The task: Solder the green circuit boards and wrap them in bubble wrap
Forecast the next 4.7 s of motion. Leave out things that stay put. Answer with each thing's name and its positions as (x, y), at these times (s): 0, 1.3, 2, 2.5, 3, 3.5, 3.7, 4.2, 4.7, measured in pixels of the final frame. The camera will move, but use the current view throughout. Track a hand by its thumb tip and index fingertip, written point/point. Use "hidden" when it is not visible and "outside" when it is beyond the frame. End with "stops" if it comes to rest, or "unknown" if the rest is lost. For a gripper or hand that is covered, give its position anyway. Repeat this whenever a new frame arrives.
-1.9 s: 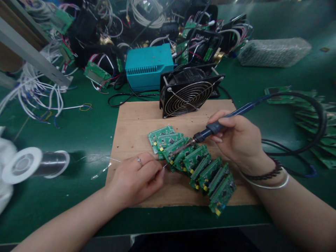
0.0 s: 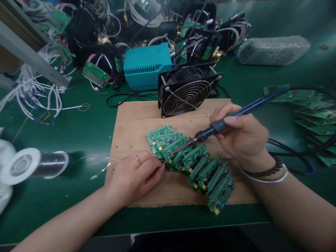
blue soldering iron: (215, 128) (223, 133) (222, 133) (224, 131) (246, 156) (228, 207) (242, 180) hidden hidden
thin silver solder wire: (119, 160) (119, 161) (118, 161) (119, 162) (110, 181) (110, 223) (145, 187) hidden (218, 185)
left hand: (160, 165)/(159, 169) (161, 164)/(158, 168) (162, 166)/(160, 169) (162, 167)/(160, 171) (158, 192)/(167, 185) (193, 226)/(203, 212) (138, 169)/(130, 157) outside (192, 176)/(200, 172)
right hand: (223, 117)/(222, 122) (230, 127)/(228, 127) (228, 126)/(226, 129) (230, 123)/(229, 127) (237, 189)/(235, 159) unknown

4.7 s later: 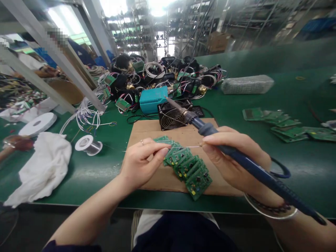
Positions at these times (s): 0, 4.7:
blue soldering iron: (210, 133) (201, 153)
thin silver solder wire: (171, 147) (142, 156)
left hand: (165, 149)/(170, 149) (165, 164)/(162, 171)
right hand: (205, 149)/(202, 143) (208, 156)/(201, 152)

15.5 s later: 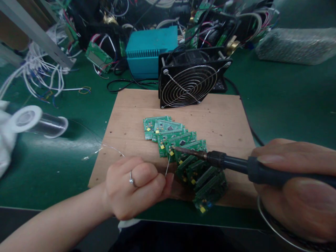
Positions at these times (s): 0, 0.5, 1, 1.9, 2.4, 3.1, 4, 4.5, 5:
blue soldering iron: hidden hidden (239, 129) (252, 125) (244, 126) (244, 126) (241, 126) (242, 128) (243, 128)

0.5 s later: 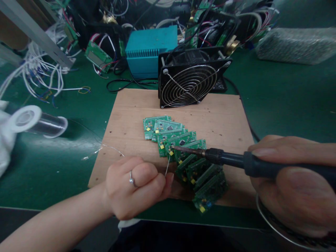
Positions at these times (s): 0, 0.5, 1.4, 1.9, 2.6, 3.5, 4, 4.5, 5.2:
blue soldering iron: hidden (239, 129) (252, 124) (244, 126) (244, 126) (241, 125) (242, 127) (243, 127) (248, 127)

